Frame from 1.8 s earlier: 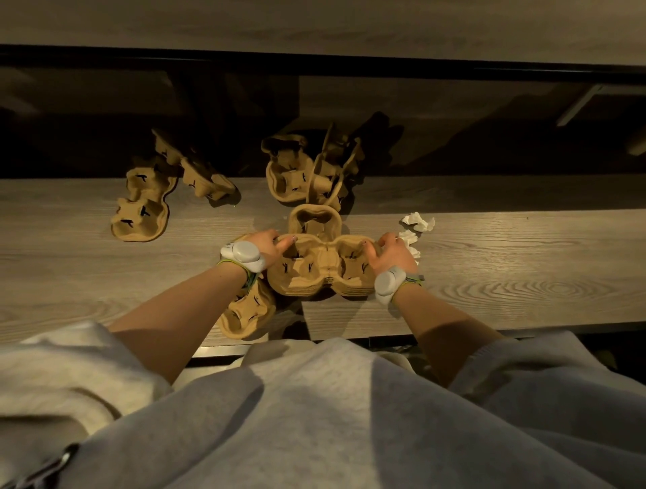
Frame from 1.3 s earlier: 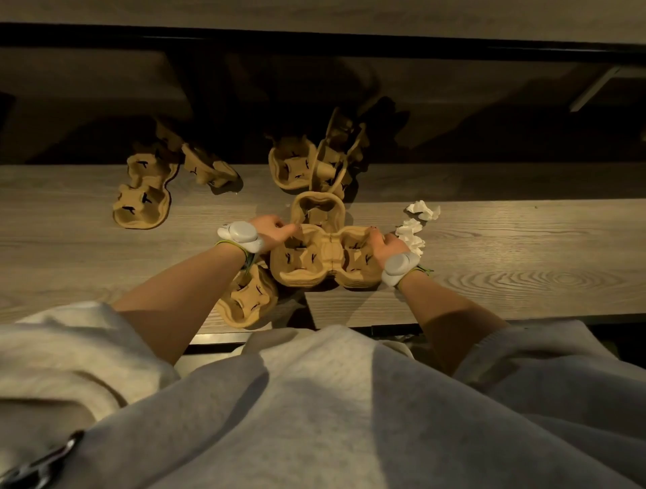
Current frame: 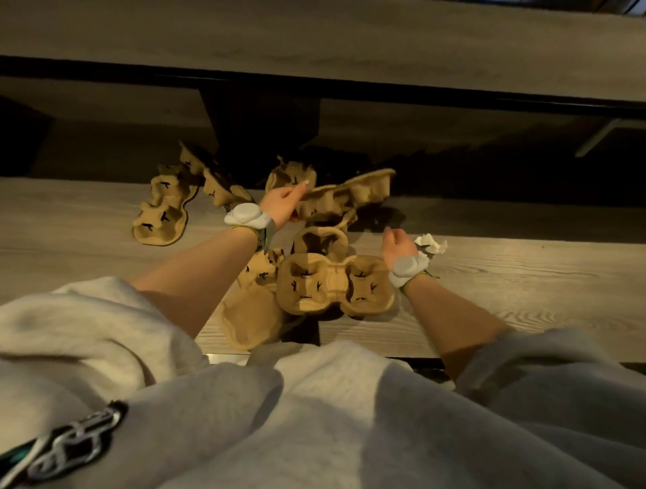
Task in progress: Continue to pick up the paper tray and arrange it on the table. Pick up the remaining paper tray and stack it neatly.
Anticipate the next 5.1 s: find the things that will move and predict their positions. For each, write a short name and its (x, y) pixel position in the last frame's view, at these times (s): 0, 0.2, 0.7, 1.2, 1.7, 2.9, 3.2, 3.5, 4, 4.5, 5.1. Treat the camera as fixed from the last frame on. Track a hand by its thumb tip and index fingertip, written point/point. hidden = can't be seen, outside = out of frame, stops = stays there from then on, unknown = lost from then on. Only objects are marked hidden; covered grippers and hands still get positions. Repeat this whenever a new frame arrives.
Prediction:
brown two-cup paper tray: (344, 197) (347, 218) (335, 220) (338, 242) (335, 266) (338, 283) (338, 283) (338, 283) (338, 283) (338, 283) hidden
brown two-cup paper tray: (345, 218) (345, 218) (345, 218) (345, 218) (345, 218) (345, 218) (345, 218) (354, 180) (361, 174) (361, 177) (345, 243)
left hand: (306, 184)/(309, 200) (301, 201)/(292, 224) (294, 226)/(289, 195) (292, 223)/(293, 217) (295, 234)/(300, 230) (296, 254)/(289, 257) (298, 220)/(299, 231) (316, 223)/(298, 233) (325, 220)/(314, 227) (309, 200)/(309, 206) (290, 250)/(291, 254)
right hand: (390, 228)/(386, 238) (409, 207)/(379, 227) (382, 230)/(375, 234) (389, 235)/(383, 247) (388, 256)/(384, 265) (389, 240)/(387, 261) (380, 200)/(388, 211) (371, 181)/(393, 177) (389, 173)/(397, 179) (399, 177)/(392, 192) (390, 233)/(385, 239)

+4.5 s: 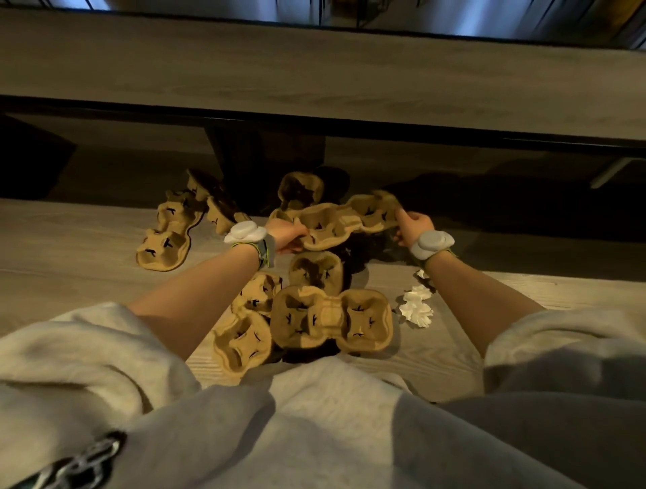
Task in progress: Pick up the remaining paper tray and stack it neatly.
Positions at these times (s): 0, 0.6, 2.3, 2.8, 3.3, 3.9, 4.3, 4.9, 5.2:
brown two-cup paper tray: (348, 219) (332, 281) (333, 316) (335, 317) (335, 317) (335, 317) (335, 317) (335, 317) hidden
brown two-cup paper tray: (299, 194) (299, 194) (299, 194) (299, 194) (294, 209) (311, 230) (302, 229) (316, 261) (329, 275)
left hand: (306, 231)/(306, 237) (283, 283)/(284, 288) (285, 307)/(268, 318) (276, 240)/(273, 249) (280, 235)/(276, 241) (280, 208)/(281, 229) (270, 208)/(277, 224) (282, 236)/(291, 251) (291, 252)/(296, 262)
right hand: (397, 209)/(391, 223) (385, 268)/(381, 272) (383, 311)/(382, 303) (385, 277)/(379, 288) (389, 285)/(385, 297) (381, 284)/(377, 292) (387, 256)/(375, 273) (365, 261)/(366, 274) (374, 266)/(372, 279)

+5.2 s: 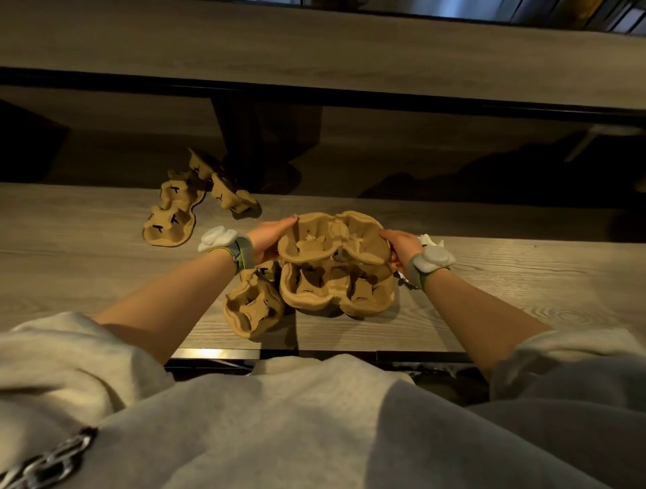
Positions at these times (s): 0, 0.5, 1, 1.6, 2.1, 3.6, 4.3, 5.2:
brown two-cup paper tray: (334, 239) (335, 262) (339, 272) (335, 278) (326, 265) (321, 261) (321, 261) hidden
brown two-cup paper tray: (224, 186) (224, 186) (224, 186) (224, 186) (224, 186) (204, 191) (262, 207) (323, 246)
left hand: (299, 217)/(303, 229) (297, 238)/(295, 250) (299, 249)/(290, 253) (300, 247)/(286, 241) (288, 236)/(284, 243) (180, 194)/(175, 202) (233, 211)/(239, 214) (293, 225)/(294, 227)
right hand: (375, 229)/(374, 241) (385, 250)/(386, 261) (387, 260)/(391, 270) (385, 261)/(385, 273) (376, 247)/(375, 262) (354, 223)/(358, 234) (331, 197)/(330, 213) (374, 239)/(375, 260)

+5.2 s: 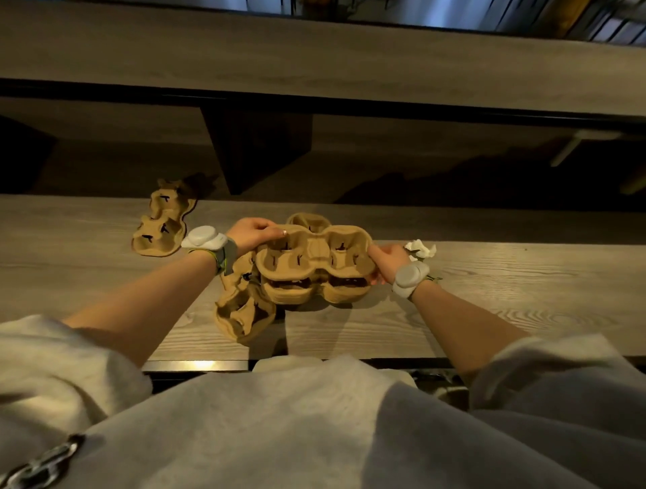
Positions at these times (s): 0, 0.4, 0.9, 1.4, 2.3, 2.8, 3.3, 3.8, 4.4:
brown two-cup paper tray: (316, 253) (319, 268) (318, 270) (315, 273) (315, 273) (315, 273) (315, 273) hidden hidden
brown two-cup paper tray: (165, 219) (165, 219) (165, 219) (167, 213) (184, 228) (220, 222) (273, 217) (317, 234) (320, 266)
left hand: (285, 233)/(286, 235) (291, 247)/(285, 239) (288, 244)/(282, 249) (186, 222)/(154, 224) (182, 242)/(150, 243) (203, 238)/(185, 227) (231, 208)/(251, 221) (265, 198)/(280, 233) (280, 247)/(267, 273)
right hand: (367, 245)/(368, 267) (364, 252)/(380, 282) (357, 258)/(364, 281) (342, 234)/(353, 242) (342, 237)/(353, 250) (342, 235)/(356, 245) (334, 212)/(342, 208) (363, 234)/(372, 257) (367, 257)/(382, 277)

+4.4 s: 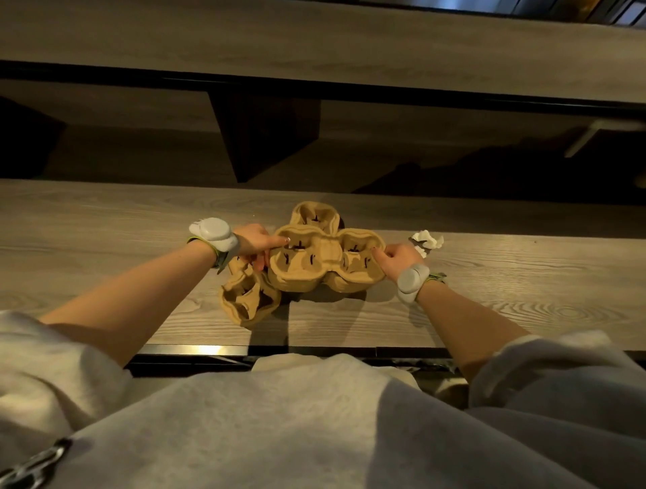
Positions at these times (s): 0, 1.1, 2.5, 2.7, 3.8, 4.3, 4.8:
brown single-cup paper tray: (315, 216) (315, 216) (356, 231) (359, 246) (354, 256) stops
brown single-cup paper tray: (243, 267) (243, 267) (243, 267) (243, 267) (243, 267) (251, 249) (253, 207)
left hand: (287, 235)/(273, 261) (298, 228)/(279, 240) (344, 215)/(344, 218) (357, 223)/(355, 226) (263, 208)/(261, 209) (257, 257)/(244, 241) (248, 203)/(248, 209)
right hand: (374, 246)/(389, 267) (364, 228)/(369, 257) (365, 215)/(365, 219) (370, 225)/(376, 241) (375, 232)/(377, 241) (370, 237)/(372, 250) (348, 204)/(356, 204)

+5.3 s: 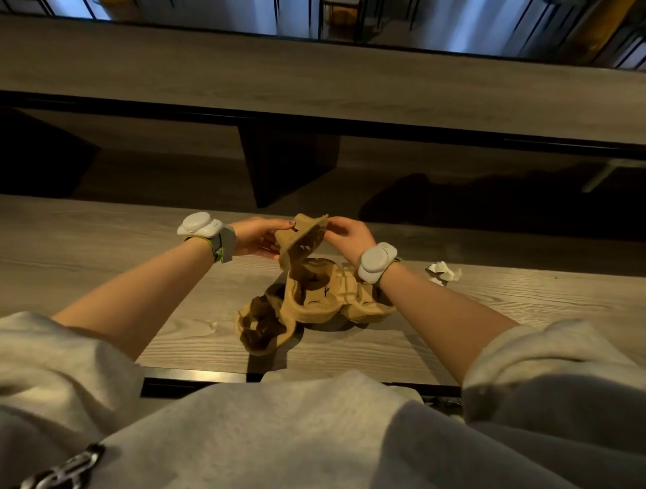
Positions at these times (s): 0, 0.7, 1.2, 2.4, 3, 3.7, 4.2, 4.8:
stack of brown paper cup trays: (338, 296) (338, 296) (338, 296) (338, 296) (338, 296) (343, 292) (328, 240) (320, 225)
brown single-cup paper tray: (302, 240) (316, 274) (315, 287) (315, 291) (315, 291) hidden hidden hidden
brown single-cup paper tray: (265, 325) (265, 325) (265, 325) (282, 230) (364, 274) (372, 288) hidden hidden
left hand: (299, 224)/(297, 238) (301, 241)/(301, 251) (304, 267)/(297, 259) (271, 223)/(263, 224) (331, 257)/(321, 253) (311, 261)/(298, 282) (285, 214)/(282, 230) (272, 212)/(270, 213)
right hand: (323, 233)/(318, 222) (334, 264)/(339, 278) (336, 277)/(352, 294) (326, 230)/(327, 248) (374, 262)/(378, 277) (380, 283)/(388, 292) (374, 226)/(368, 255) (357, 232)/(359, 243)

